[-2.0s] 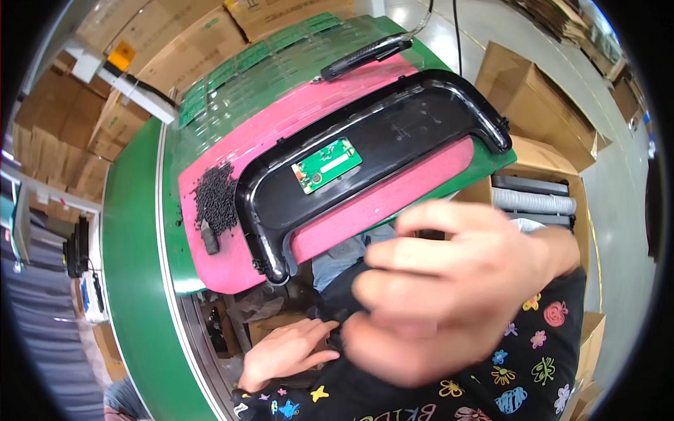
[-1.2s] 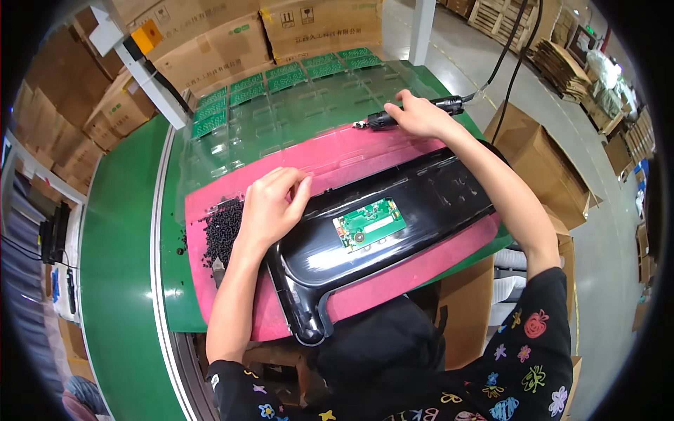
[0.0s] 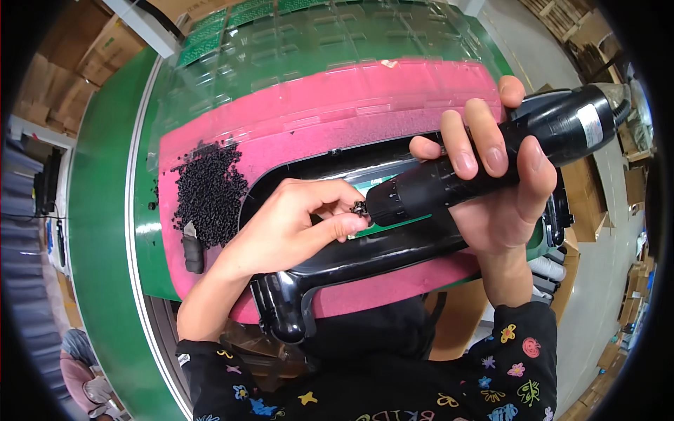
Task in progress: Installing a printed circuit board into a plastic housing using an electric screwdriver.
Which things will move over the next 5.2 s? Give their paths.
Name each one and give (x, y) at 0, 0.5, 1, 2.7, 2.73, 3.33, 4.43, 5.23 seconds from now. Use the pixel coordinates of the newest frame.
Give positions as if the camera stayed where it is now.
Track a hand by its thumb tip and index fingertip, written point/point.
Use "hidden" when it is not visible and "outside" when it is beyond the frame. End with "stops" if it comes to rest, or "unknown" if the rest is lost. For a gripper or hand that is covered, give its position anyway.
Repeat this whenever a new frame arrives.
black electric screwdriver: (495, 156) (497, 178) (506, 195) (503, 116) (506, 116) (523, 145) (491, 171) (442, 109)
left hand: (364, 227)/(359, 218) (367, 241)/(366, 198) (336, 206)/(343, 197) (339, 206)/(343, 206) (339, 206)/(343, 206) (350, 206)/(352, 205) (335, 183)/(337, 175) (328, 191)/(316, 185)
right hand: (538, 141)/(508, 86) (534, 184)/(522, 113) (543, 213)/(540, 123) (435, 143)/(426, 91) (435, 143)/(427, 94) (494, 154)/(492, 106) (442, 183)/(464, 116) (414, 219)/(331, 83)

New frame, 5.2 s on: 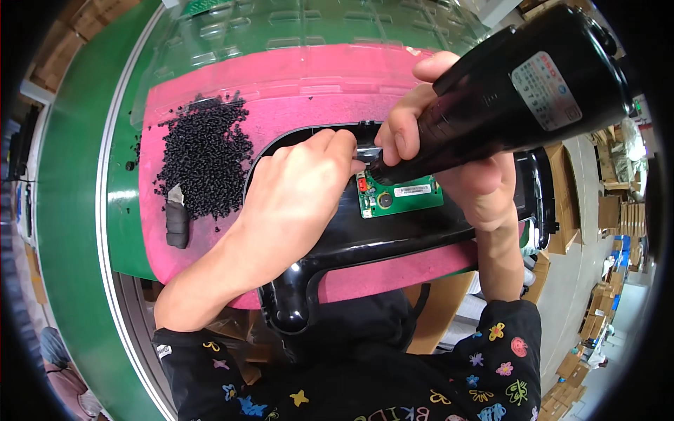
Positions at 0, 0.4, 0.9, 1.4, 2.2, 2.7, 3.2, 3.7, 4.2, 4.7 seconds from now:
black electric screwdriver: (495, 105) (495, 93) (522, 153) (518, 163) (517, 187) (529, 177) (533, 192) (551, 160) (550, 164) (511, 116)
left hand: (351, 165)/(340, 157) (357, 178)/(348, 170) (378, 196)/(374, 176) (358, 160)/(355, 157) (364, 157)/(346, 160) (367, 199)/(358, 187) (384, 209)/(380, 193) (365, 193)/(374, 178) (366, 178)/(373, 170) (334, 161)/(325, 149)
right hand: (531, 195)/(399, 50) (522, 183)/(405, 50) (602, 212)/(560, 69) (572, 252)/(512, 63) (521, 291)/(422, 167) (589, 254)/(546, 101) (607, 256)/(592, 109) (604, 190)/(532, 117) (598, 213)/(513, 140) (562, 103)/(541, 89)

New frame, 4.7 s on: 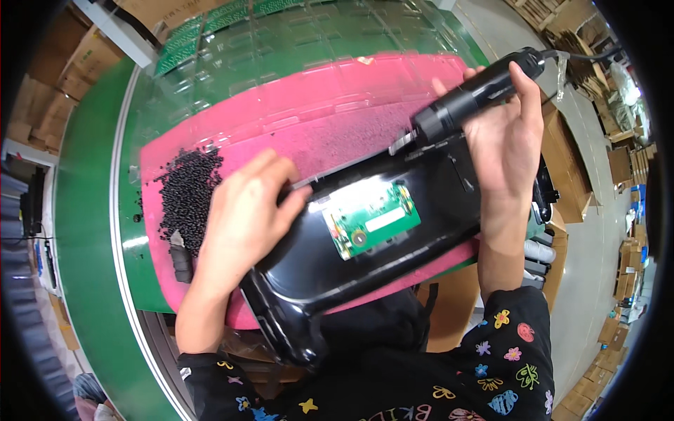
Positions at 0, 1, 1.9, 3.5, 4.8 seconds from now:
black electric screwdriver: (474, 97) (451, 94) stops
black plastic housing with circuit board: (388, 219) (91, 273) hidden hidden (113, 371)
black plastic housing: hidden hidden hidden (551, 330) (405, 222)
left hand: (297, 189)/(287, 180) (103, 334)/(97, 316) (94, 299)/(86, 287) unknown
right hand: (515, 66)/(489, 59) (556, 177)/(602, 173) (564, 210)/(584, 209) (561, 346)/(573, 343) (348, 20)/(340, 8)

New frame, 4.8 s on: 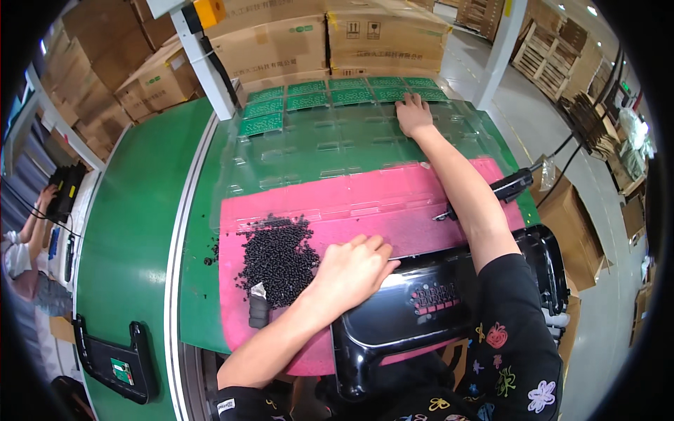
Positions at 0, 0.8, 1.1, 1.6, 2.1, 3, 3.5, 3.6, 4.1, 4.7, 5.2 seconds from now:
black electric screwdriver: (497, 193) (497, 193) (497, 193) (497, 193) (497, 193) (497, 193) (497, 193) (497, 193) (485, 181) (487, 233) (495, 249)
black plastic housing: (442, 297) (423, 288) stops
green circuit board: (423, 96) (393, 183) (430, 266) (437, 275) (423, 277) (417, 280) stops
left hand: (395, 262)/(378, 258) (391, 245)/(368, 190) (402, 300)/(419, 270) (399, 302)/(408, 248) (382, 311)/(389, 265) (381, 313)/(390, 266) (378, 266)/(377, 239) (329, 225)/(323, 210) (278, 232)/(276, 220) (393, 267)/(399, 258) (400, 279)/(406, 256)
right hand: (405, 118)/(400, 105) (442, 259)/(427, 181) (452, 275)/(465, 219) (476, 260)/(468, 249) (452, 294)/(448, 251) (450, 295)/(443, 254) (494, 250)/(498, 202) (524, 200)/(530, 171) (497, 155)/(498, 137) (540, 207)/(507, 183) (555, 252)/(537, 201)

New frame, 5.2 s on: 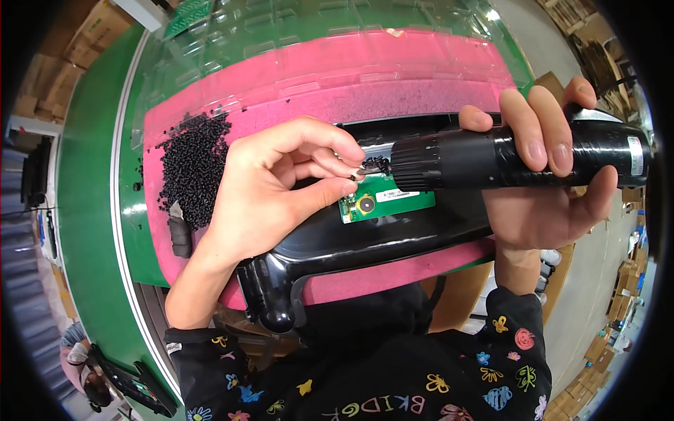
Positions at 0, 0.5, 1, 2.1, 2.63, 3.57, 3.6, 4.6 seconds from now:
black electric screwdriver: (511, 158) (506, 180) (510, 181) (529, 186) (521, 165) (488, 190) (487, 192) (463, 191)
left hand: (349, 186)/(355, 151) (353, 193)/(364, 158) (349, 184)/(362, 151) (335, 174)/(334, 157) (361, 219)/(358, 204) (370, 202)/(360, 190) (372, 204)/(362, 191) (338, 165)/(334, 156)
right hand: (610, 201)/(587, 95) (602, 242)/(599, 125) (603, 244)/(607, 127) (622, 261)/(623, 123) (598, 194)/(550, 105) (620, 191)/(585, 123) (620, 197)/(585, 127) (560, 246)/(520, 125)

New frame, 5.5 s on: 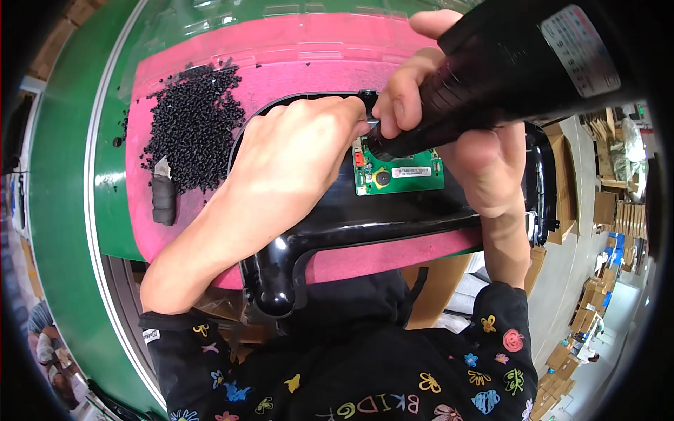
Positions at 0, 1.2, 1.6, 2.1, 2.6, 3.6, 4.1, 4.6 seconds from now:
black electric screwdriver: (500, 74) (539, 143) (525, 149) (518, 149) (505, 152) (545, 167) (573, 171) (575, 170)
left hand: (357, 129)/(342, 132) (364, 151)/(374, 136) (362, 178)/(369, 163) (360, 169)/(363, 158) (357, 108)/(344, 107) (383, 169)/(381, 158) (375, 182)/(392, 149) (364, 166)/(381, 141)
right hand: (507, 177)/(408, 9) (589, 256)/(559, 63) (573, 251)/(507, 41) (559, 248)/(473, 43) (530, 262)/(441, 74) (605, 256)/(612, 100) (622, 238)/(600, 132) (604, 253)/(561, 150)

